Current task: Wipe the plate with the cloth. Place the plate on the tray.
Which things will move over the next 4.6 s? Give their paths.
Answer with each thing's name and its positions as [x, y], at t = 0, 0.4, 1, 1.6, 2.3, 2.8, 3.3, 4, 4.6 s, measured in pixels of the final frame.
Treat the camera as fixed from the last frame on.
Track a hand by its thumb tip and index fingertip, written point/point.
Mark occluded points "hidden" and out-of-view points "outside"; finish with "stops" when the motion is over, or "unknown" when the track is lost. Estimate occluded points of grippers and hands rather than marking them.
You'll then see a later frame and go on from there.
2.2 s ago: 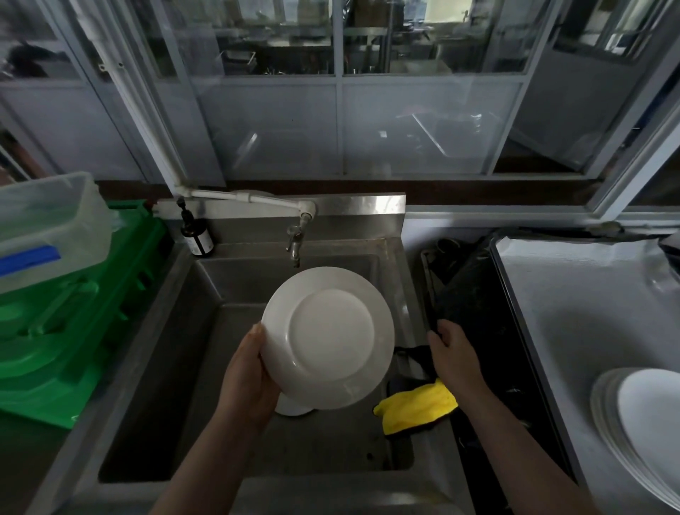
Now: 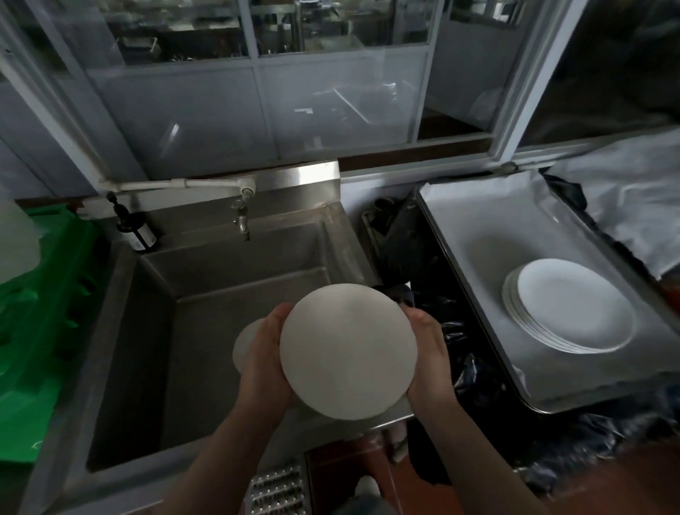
white round plate: hidden [411, 364] [522, 336] [545, 319] [544, 317] [555, 303] stops

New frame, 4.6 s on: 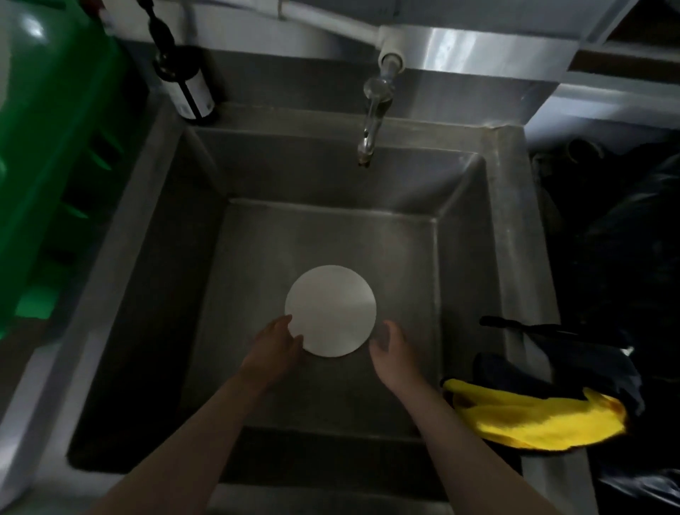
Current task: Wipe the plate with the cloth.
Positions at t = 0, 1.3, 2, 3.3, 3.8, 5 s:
white round plate: [330, 310] [331, 327] [342, 332] [385, 378] [374, 390] [346, 365]
yellow and black cloth: [547, 401] [547, 401] [547, 401] [547, 401] [547, 401] [572, 404]
left hand: [299, 336]/[288, 315] [283, 322]/[281, 322] [281, 333]/[282, 345] [303, 355]/[310, 353] [321, 473]/[316, 380] [299, 423]/[296, 378]
right hand: [371, 336]/[381, 319] [375, 320]/[375, 318] [403, 331]/[397, 336] [466, 399]/[448, 402] [459, 422]/[442, 421] [510, 430]/[507, 371]

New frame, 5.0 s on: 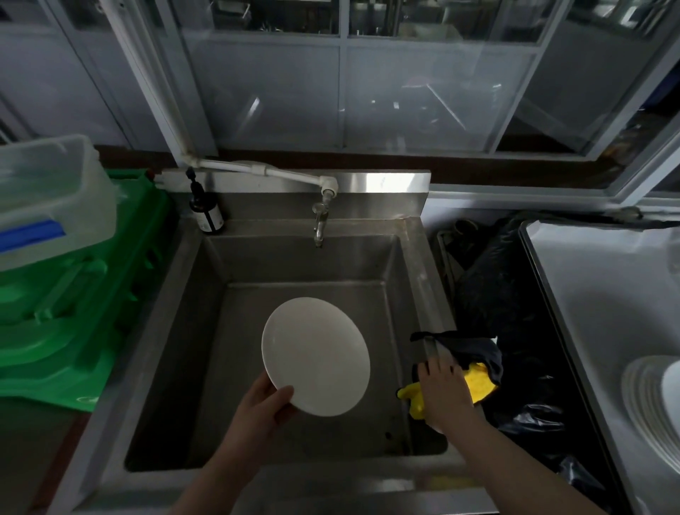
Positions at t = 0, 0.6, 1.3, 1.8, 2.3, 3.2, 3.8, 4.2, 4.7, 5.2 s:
white round plate: [316, 356] [308, 351] [307, 328] [311, 312] [324, 301] [326, 320] [323, 339] [322, 349] [316, 337] [307, 327]
yellow and black cloth: [467, 377] [462, 377] [425, 331] [399, 334] [408, 331] [398, 329] [355, 317] [338, 322] [375, 335] [382, 359]
left hand: [290, 388]/[286, 362] [284, 387]/[281, 361] [274, 359]/[278, 334] [272, 350]/[272, 313] [276, 345]/[279, 302] [282, 351]/[289, 308] [286, 348]/[293, 309] [282, 351]/[293, 311] [284, 354]/[289, 315] [277, 354]/[278, 311]
right hand: [435, 404]/[426, 364] [438, 395]/[432, 351] [411, 319]/[422, 295] [371, 311]/[403, 272] [396, 283]/[404, 279] [383, 267]/[387, 264] [315, 260]/[319, 238] [298, 274]/[299, 254] [356, 251]/[363, 248] [369, 297]/[377, 296]

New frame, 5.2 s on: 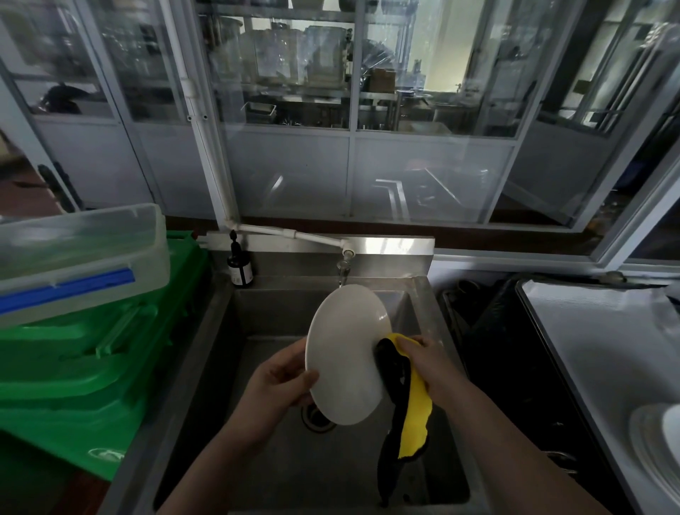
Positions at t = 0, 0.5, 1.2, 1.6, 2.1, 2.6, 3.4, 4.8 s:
white round plate: [348, 355] [350, 367] [348, 372] [342, 380] [343, 362] [347, 369] [343, 371] [333, 360]
yellow and black cloth: [405, 397] [393, 373] [368, 375] [379, 388] [406, 403] [414, 422] [377, 379] [373, 420]
left hand: [324, 377]/[325, 341] [324, 377]/[328, 343] [318, 365]/[324, 342] [314, 363]/[317, 344] [303, 359]/[310, 339] [309, 362]/[316, 345] [309, 340]/[322, 330] [290, 332]/[304, 321]
right hand: [393, 338]/[398, 339] [376, 314]/[376, 312] [325, 323]/[325, 318] [350, 318]/[351, 315] [380, 344]/[381, 340] [383, 367]/[382, 364] [349, 305]/[351, 302] [343, 371]/[346, 370]

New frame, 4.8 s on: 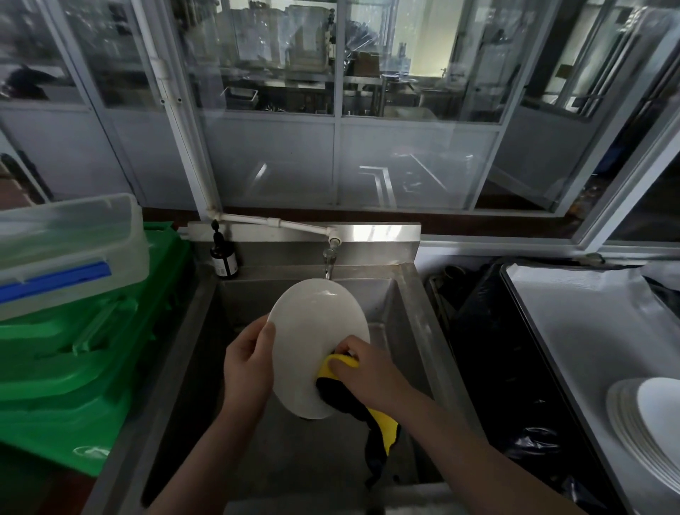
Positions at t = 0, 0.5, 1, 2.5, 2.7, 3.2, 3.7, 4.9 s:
white round plate: [319, 348] [328, 369] [329, 371] [320, 359] [322, 356] [334, 366] [345, 381] [345, 365]
yellow and black cloth: [361, 406] [358, 384] [356, 369] [353, 427] [348, 422] [346, 406] [374, 385] [359, 418]
left hand: [274, 322]/[289, 310] [295, 337]/[307, 328] [304, 338]/[316, 326] [275, 328]/[289, 318] [279, 327]/[292, 315] [293, 336]/[305, 326] [324, 340]/[334, 334] [308, 334]/[326, 326]
right hand: [330, 359]/[333, 358] [331, 322]/[333, 319] [340, 296]/[342, 298] [323, 394]/[330, 393] [321, 386]/[325, 381] [329, 348]/[330, 343] [354, 303]/[356, 304] [327, 386]/[323, 381]

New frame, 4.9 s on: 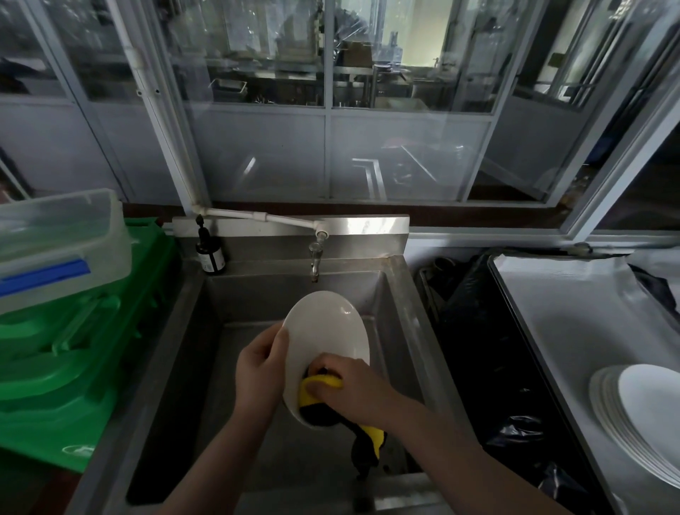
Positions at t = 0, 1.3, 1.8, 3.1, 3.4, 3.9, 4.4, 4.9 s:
white round plate: [325, 359] [325, 383] [333, 380] [333, 376] [330, 370] [316, 355] [309, 346] [309, 349]
yellow and black cloth: [340, 411] [336, 406] [340, 391] [339, 409] [322, 403] [330, 391] [341, 376] [354, 358]
left hand: [288, 328]/[305, 321] [295, 351]/[307, 340] [301, 356]/[313, 340] [294, 348]/[310, 346] [286, 349]/[302, 349] [267, 335]/[280, 335] [256, 323]/[271, 324] [260, 319]/[275, 320]
right hand: [308, 381]/[305, 375] [311, 338]/[310, 331] [328, 323]/[326, 312] [295, 367]/[295, 360] [284, 402]/[292, 376] [306, 416]/[306, 388] [340, 411]/[336, 382] [369, 395]/[360, 369]

